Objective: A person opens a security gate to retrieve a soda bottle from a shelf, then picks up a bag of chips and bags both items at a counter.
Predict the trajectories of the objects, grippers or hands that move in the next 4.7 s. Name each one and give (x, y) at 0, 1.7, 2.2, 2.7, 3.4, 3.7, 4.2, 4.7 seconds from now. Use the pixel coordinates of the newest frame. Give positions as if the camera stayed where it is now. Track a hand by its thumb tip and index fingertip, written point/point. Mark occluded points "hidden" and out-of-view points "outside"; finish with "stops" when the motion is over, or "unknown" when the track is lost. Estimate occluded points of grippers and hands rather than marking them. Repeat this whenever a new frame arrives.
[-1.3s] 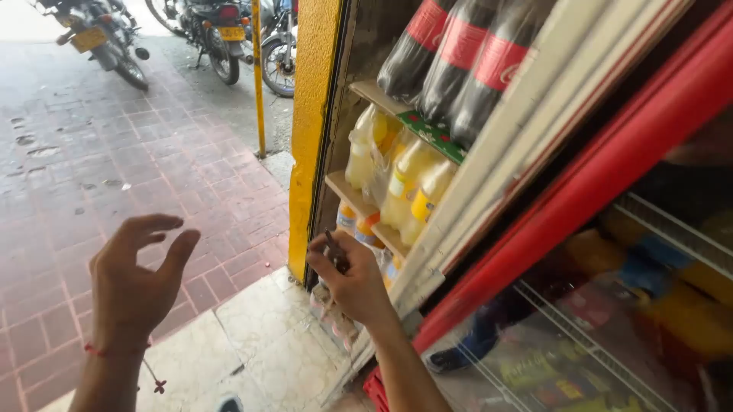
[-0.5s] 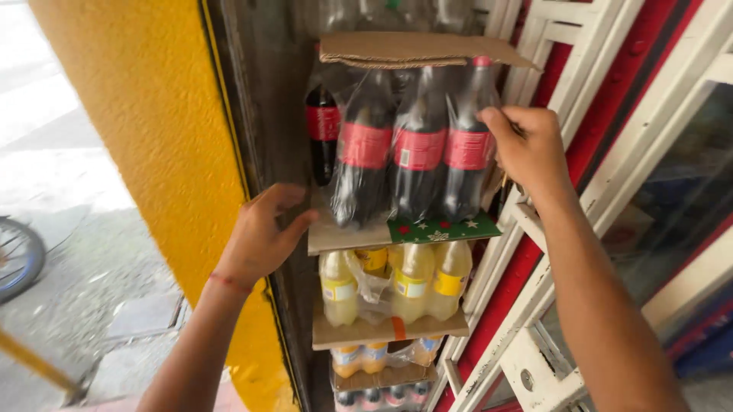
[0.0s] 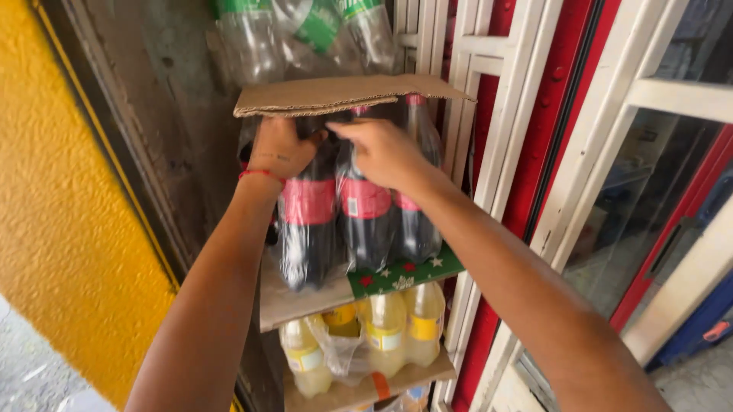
large Coca-Cola bottle with red cap: hidden (323, 127) (456, 194) outside outside outside outside hidden
left hand: (321, 133)/(305, 112) (281, 140)/(279, 130) (296, 149)/(284, 121) (400, 220)/(368, 167) outside outside outside outside
right hand: (360, 139)/(337, 125) (312, 34)/(330, 45) unknown

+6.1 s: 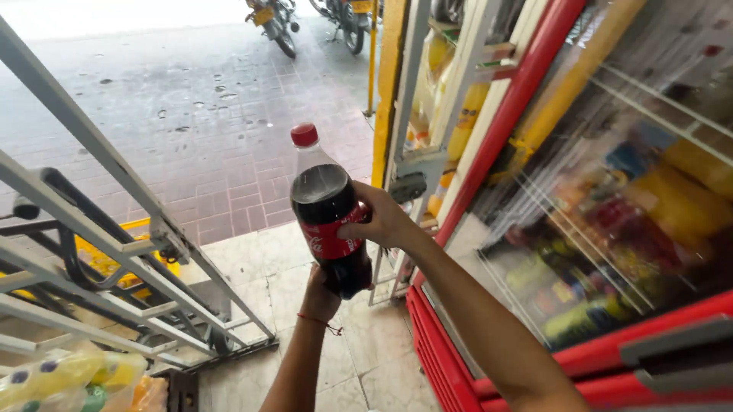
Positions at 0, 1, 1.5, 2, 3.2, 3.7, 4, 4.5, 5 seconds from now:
large Coca-Cola bottle with red cap: (329, 220) (194, 265) (113, 338) (72, 381) outside outside outside outside outside
white barred security gate with lock: (441, 126) (405, 128) (328, 168) (287, 175) hidden hidden hidden hidden hidden
left hand: (330, 262)/(342, 248) (201, 317)/(230, 279) (126, 404)/(142, 352) outside/(123, 379) outside outside outside outside outside
right hand: (333, 237)/(325, 194) (343, 153)/(332, 146) (227, 176)/(209, 165) (182, 183)/(161, 174) outside outside outside outside outside

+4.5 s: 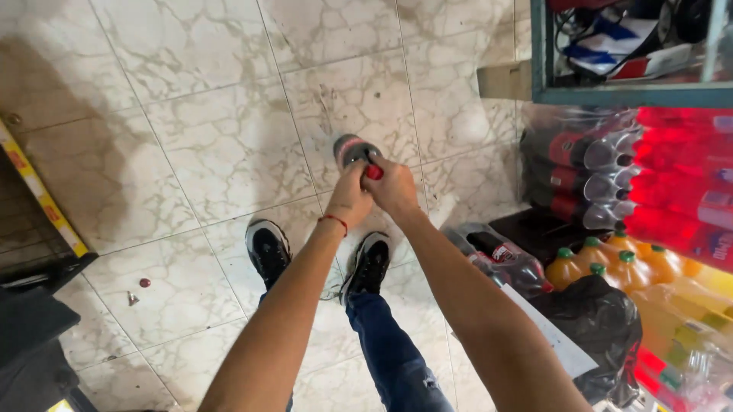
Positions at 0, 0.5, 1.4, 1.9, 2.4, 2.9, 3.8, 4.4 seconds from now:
left hand: (375, 177)/(373, 174) (367, 206)/(369, 183) unknown
right hand: (365, 179)/(369, 157) (373, 183)/(394, 175) unknown

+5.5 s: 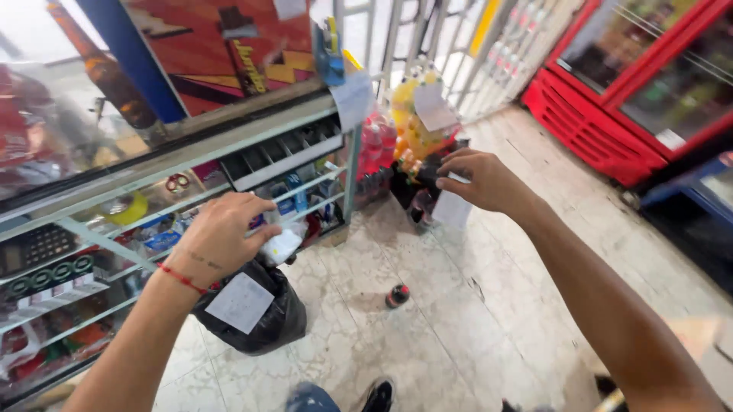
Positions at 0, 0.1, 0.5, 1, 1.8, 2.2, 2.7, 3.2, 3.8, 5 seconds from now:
left hand: (277, 231)/(275, 210) (282, 218)/(278, 199) (305, 190)/(292, 164) (370, 212)/(346, 200) (405, 212)/(373, 193) (389, 223)/(361, 204) (377, 217)/(354, 183) (418, 216)/(365, 158) (401, 223)/(348, 178) (378, 238)/(343, 197)
right hand: (441, 183)/(439, 173) (436, 169)/(434, 158) (441, 131)/(433, 119) (447, 110)/(449, 112) (493, 130)/(465, 98) (476, 142)/(449, 115) (478, 136)/(455, 105) (468, 138)/(443, 99) (454, 138)/(427, 109) (461, 140)/(435, 115)

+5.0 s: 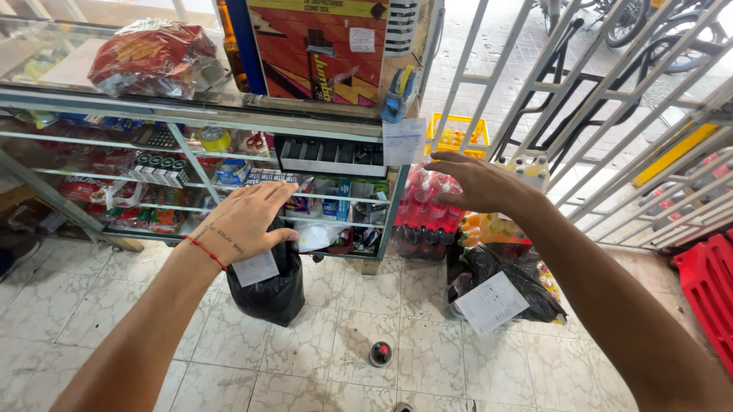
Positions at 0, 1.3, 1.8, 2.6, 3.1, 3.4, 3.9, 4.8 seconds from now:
left hand: (297, 234)/(296, 189) (78, 218)/(70, 180) (59, 153)/(55, 121) (102, 117)/(111, 97) (97, 118)/(109, 99) (94, 117)/(105, 97) stops
right hand: (431, 201)/(425, 169) (202, 145)/(207, 120) (149, 83)/(155, 59) (147, 108)/(150, 73) (144, 102)/(147, 69) stops

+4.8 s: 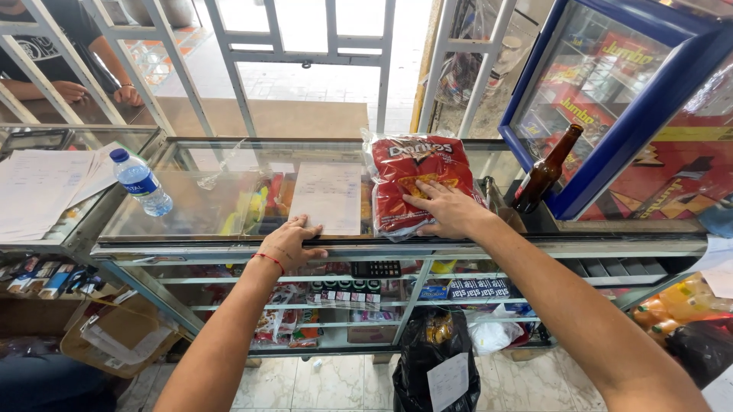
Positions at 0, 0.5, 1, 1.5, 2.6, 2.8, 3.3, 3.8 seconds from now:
left hand: (325, 255)/(322, 227) (325, 254)/(323, 226) (325, 254)/(323, 226) (326, 255)/(323, 227) (326, 253)/(322, 228) (326, 252)/(322, 227) (417, 245)/(422, 220) (630, 372)/(638, 333)
right hand: (419, 235)/(405, 199) (419, 235)/(406, 200) (420, 236)/(408, 202) (421, 235)/(409, 203) (422, 234)/(407, 203) (421, 235)/(408, 203) (517, 263)/(508, 227) outside

